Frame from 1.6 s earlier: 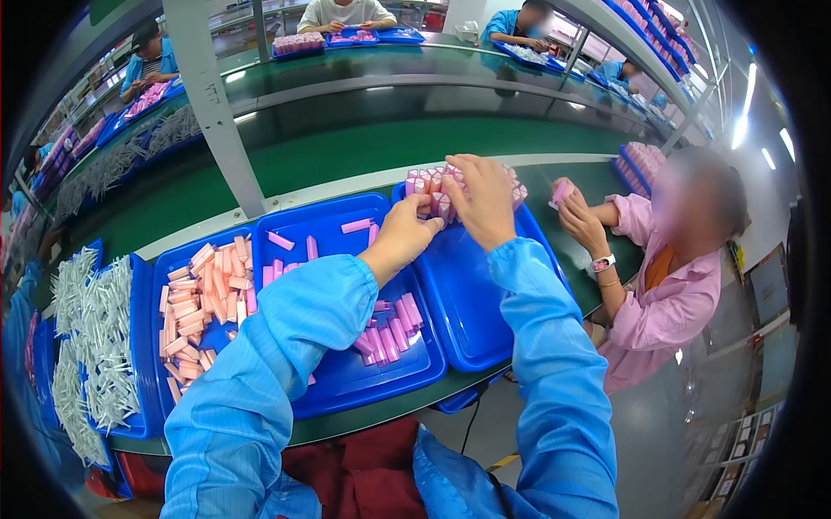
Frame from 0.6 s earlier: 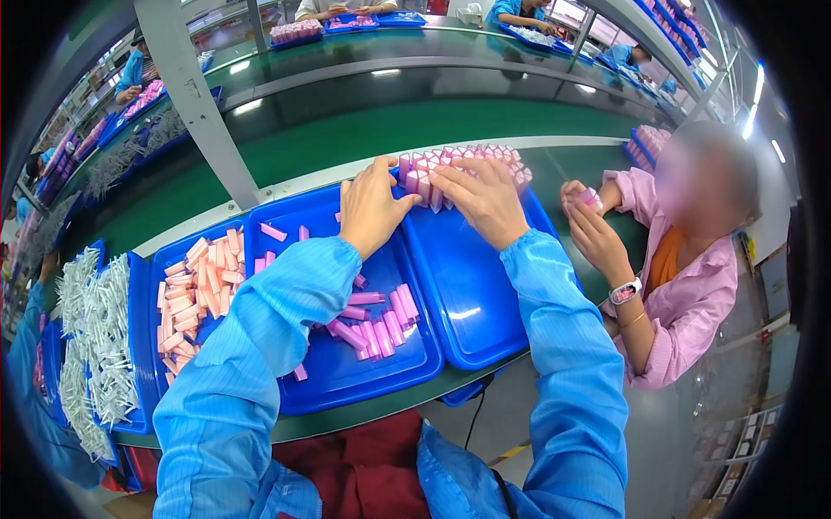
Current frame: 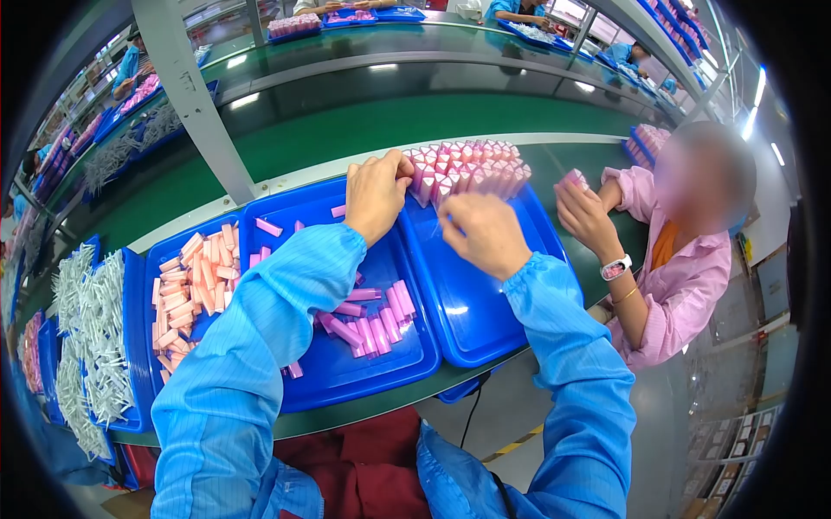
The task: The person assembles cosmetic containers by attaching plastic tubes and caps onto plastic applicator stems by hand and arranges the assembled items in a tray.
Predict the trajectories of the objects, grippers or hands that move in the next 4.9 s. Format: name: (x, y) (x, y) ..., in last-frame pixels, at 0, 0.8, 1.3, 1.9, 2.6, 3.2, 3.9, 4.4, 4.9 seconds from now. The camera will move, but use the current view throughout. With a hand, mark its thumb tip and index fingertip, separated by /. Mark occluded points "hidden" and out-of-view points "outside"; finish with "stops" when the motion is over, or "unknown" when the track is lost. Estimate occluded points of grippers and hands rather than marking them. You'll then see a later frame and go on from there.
white three-stem applicator base: hidden hidden hidden hidden hidden (125, 382) (247, 409) (245, 409) (254, 419)
pink tube: hidden hidden hidden hidden hidden (270, 332) (261, 382) (251, 381) (257, 388)
left hand: (407, 181)/(406, 174) (402, 188)/(399, 185) (364, 184)/(367, 168) (139, 352)/(132, 330) (82, 368)/(77, 359) (129, 392)/(115, 373) (256, 415)/(232, 401) (254, 420)/(235, 406) (258, 427)/(244, 411)
right hand: (450, 223)/(449, 216) (443, 220)/(448, 215) (425, 276)/(430, 270) (366, 220)/(360, 212) (329, 284)/(326, 274) (266, 325)/(269, 300) (259, 394)/(260, 346) (351, 256)/(355, 246) (276, 314)/(266, 294)

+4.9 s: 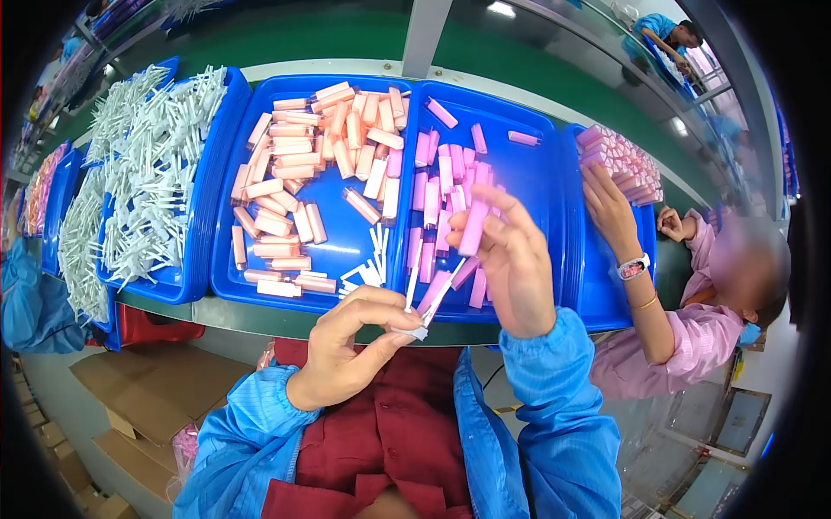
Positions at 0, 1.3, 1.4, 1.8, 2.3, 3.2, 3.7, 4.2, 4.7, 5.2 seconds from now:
white three-stem applicator base: (413, 330) (299, 307) (324, 325) (366, 320) (399, 357) (556, 217) (598, 172) (591, 142) hidden hidden
pink tube: (434, 293) (310, 267) (338, 285) (363, 291) (385, 312) (420, 332) (608, 155) (605, 129) hidden hidden
pink tube: (474, 227) (295, 269) (323, 286) hidden hidden hidden hidden hidden hidden hidden
peach tube: hidden (329, 196) (351, 199) (376, 277) (402, 323) (433, 335) hidden hidden hidden hidden
left hand: (406, 339)/(410, 318) (303, 315)/(288, 302) (321, 335)/(315, 318) (360, 327)/(357, 307) (388, 320)/(430, 312) (418, 336)/(444, 316) (413, 322)/(423, 289) (416, 321)/(426, 297) (408, 317)/(420, 297) (407, 316)/(419, 295)
right hand: (491, 220)/(471, 191) (331, 213)/(325, 195) (352, 194)/(349, 173) (377, 285)/(375, 236) (412, 311)/(395, 264) (437, 349)/(430, 319) (618, 159)/(628, 146) (617, 128)/(625, 123) (600, 121)/(608, 119) (592, 121)/(605, 104)

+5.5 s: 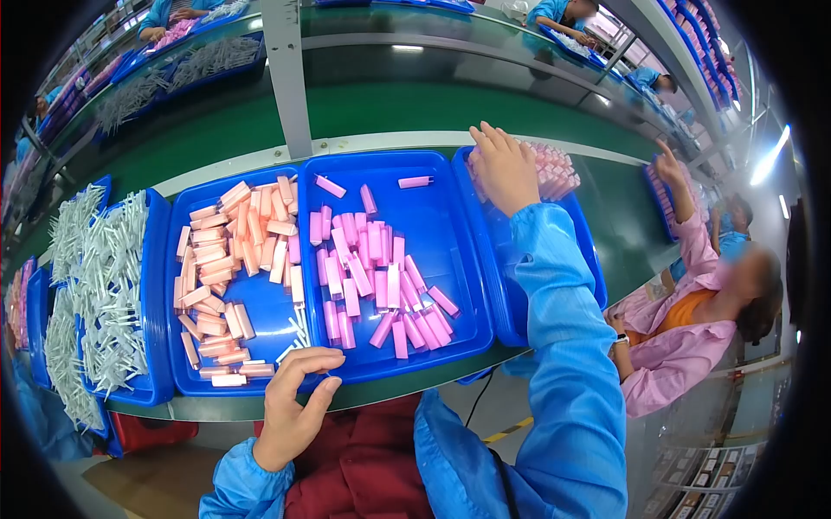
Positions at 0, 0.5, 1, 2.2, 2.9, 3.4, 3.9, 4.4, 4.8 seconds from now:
white three-stem applicator base: hidden hidden hidden hidden hidden (298, 376) (339, 357) (335, 395) (331, 427)
pink tube: (414, 182) (414, 182) (408, 222) (432, 240) hidden hidden (372, 267) (362, 287) (350, 333)
left hand: (333, 382)/(335, 363) (337, 393)/(340, 374) (301, 395)/(299, 380) (73, 280)/(75, 253) (94, 358)/(88, 346) (301, 389)/(281, 372) (326, 365)/(324, 351) (324, 399)/(323, 386) (316, 427)/(318, 427)
right hand: (475, 155)/(476, 129) (439, 162)/(435, 140) (416, 232)/(414, 218) (430, 248)/(421, 232) (354, 324)/(337, 312) (337, 387)/(314, 361) (371, 255)/(363, 225) (358, 274)/(348, 245) (340, 338)/(331, 298)

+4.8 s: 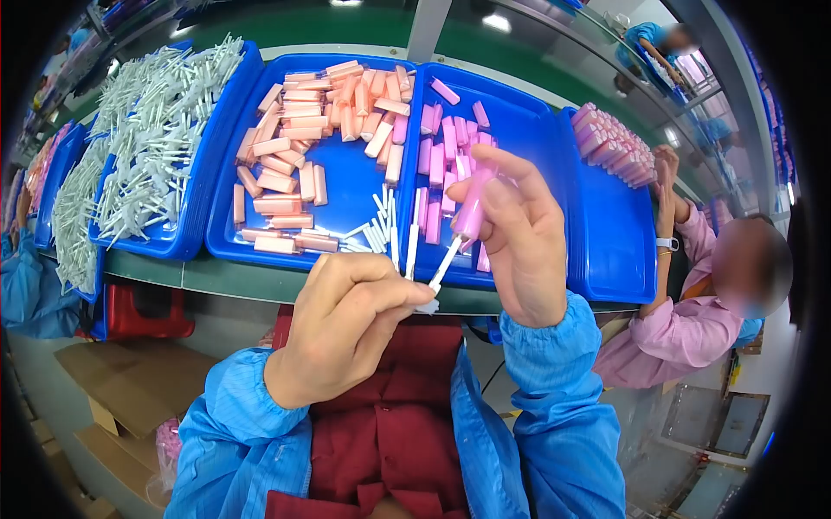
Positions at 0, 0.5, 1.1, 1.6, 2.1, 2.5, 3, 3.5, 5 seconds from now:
white three-stem applicator base: (426, 304) (421, 299) (387, 257) (381, 261) (411, 289) (357, 304) (294, 281) (373, 304) (426, 332)
pink tube: (474, 202) (459, 271) (404, 216) (401, 229) (426, 270) (370, 280) (293, 239) (397, 270) (407, 283)
pink tube: (480, 114) (480, 114) (480, 114) (469, 108) (438, 242) (380, 257) (290, 238) (388, 263) hidden
peach tube: hidden hidden hidden hidden hidden hidden hidden (388, 212) (434, 307)
left hand: (397, 306)/(418, 294) (396, 318)/(431, 316) (369, 266)/(384, 253) (356, 281)/(380, 260) (391, 310)/(414, 295) (353, 306)/(340, 286) (294, 294)/(275, 279) (359, 312)/(369, 293) (420, 295)/(446, 285)
right hand: (491, 184)/(476, 152) (454, 280)/(470, 221) (510, 118)/(515, 123) (470, 97)/(473, 94) (435, 236)/(435, 207) (373, 261)/(372, 224) (339, 172)/(335, 157) (404, 189)/(385, 169) (425, 323)/(412, 256)

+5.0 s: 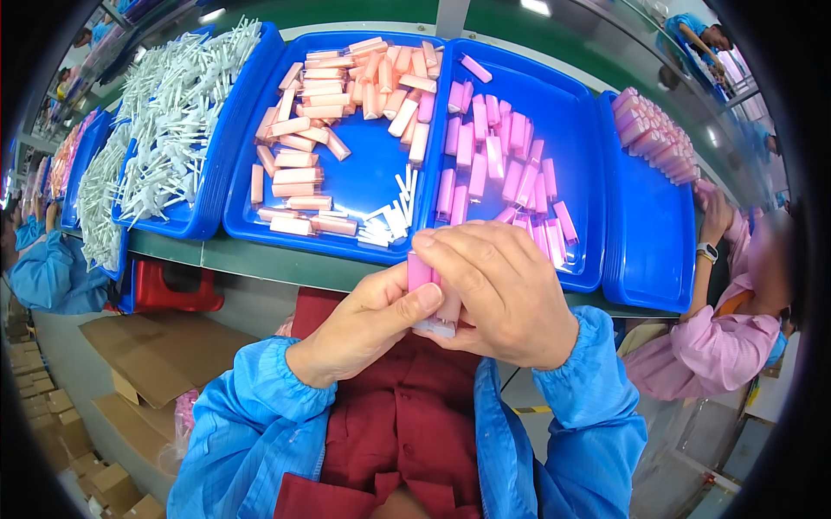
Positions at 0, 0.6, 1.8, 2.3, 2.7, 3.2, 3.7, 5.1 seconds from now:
white three-stem applicator base: (436, 328) hidden (648, 198) (679, 211) hidden hidden hidden hidden
pink tube: (419, 272) (432, 324) (657, 185) (689, 203) (690, 194) (686, 189) hidden hidden
left hand: (432, 287)/(465, 277) (433, 315)/(465, 297) (442, 287)/(452, 268) (439, 298)/(450, 286) (458, 306)/(470, 297) (449, 316)/(465, 308) (402, 303)/(417, 284) (294, 264)/(267, 238)
right hand: (438, 318)/(424, 244) (452, 343)/(442, 307) (662, 186)/(671, 176) (697, 202)/(705, 189) (697, 187)/(703, 184) (699, 184)/(708, 178) (550, 174)/(560, 158) (550, 190)/(558, 143)

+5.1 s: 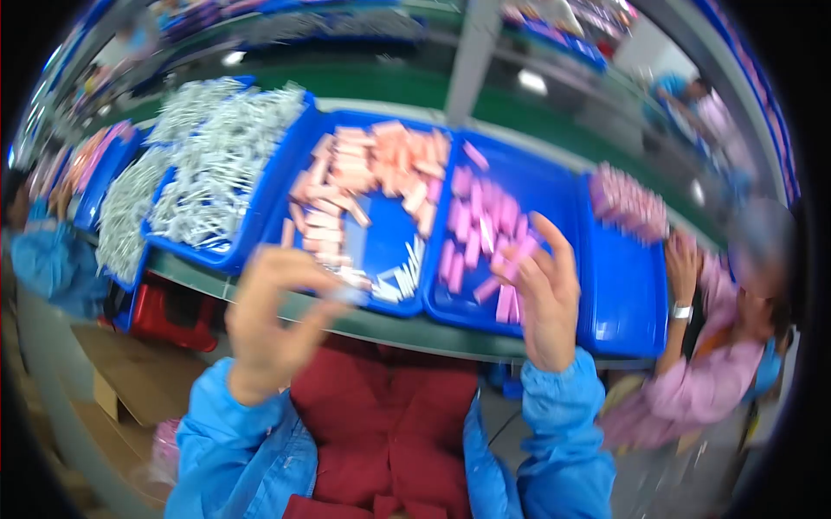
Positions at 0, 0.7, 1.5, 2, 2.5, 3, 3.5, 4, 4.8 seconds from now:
white three-stem applicator base: (345, 293) (437, 335) (438, 333) (445, 340) (404, 337) (340, 309) (380, 337) (403, 345) (417, 352)
pink tube: (518, 257) (482, 282) (463, 317) (464, 327) (414, 318) (351, 278) (402, 310) (428, 319) (399, 315)
pink tube: hidden hidden (531, 242) (479, 293) (429, 289) (342, 278) (393, 308) (417, 320) (413, 305)
peach tube: hidden hidden hidden hidden hidden (367, 225) (413, 254) (428, 285) (423, 318)
left hand: (339, 298)/(328, 274) (419, 341)/(435, 321) (423, 354)/(444, 338) (421, 356)/(446, 345) (396, 344)/(399, 320) (336, 320)/(332, 303) (369, 347)/(379, 330) (391, 353)/(404, 338) (423, 326)/(439, 321)
right hand: (526, 257)/(534, 221) (483, 278)/(487, 250) (529, 248)/(531, 228) (476, 279)/(479, 259) (404, 286)/(409, 284) (379, 227)/(380, 217) (411, 248)/(416, 227) (426, 280)/(427, 259) (432, 344)/(433, 274)

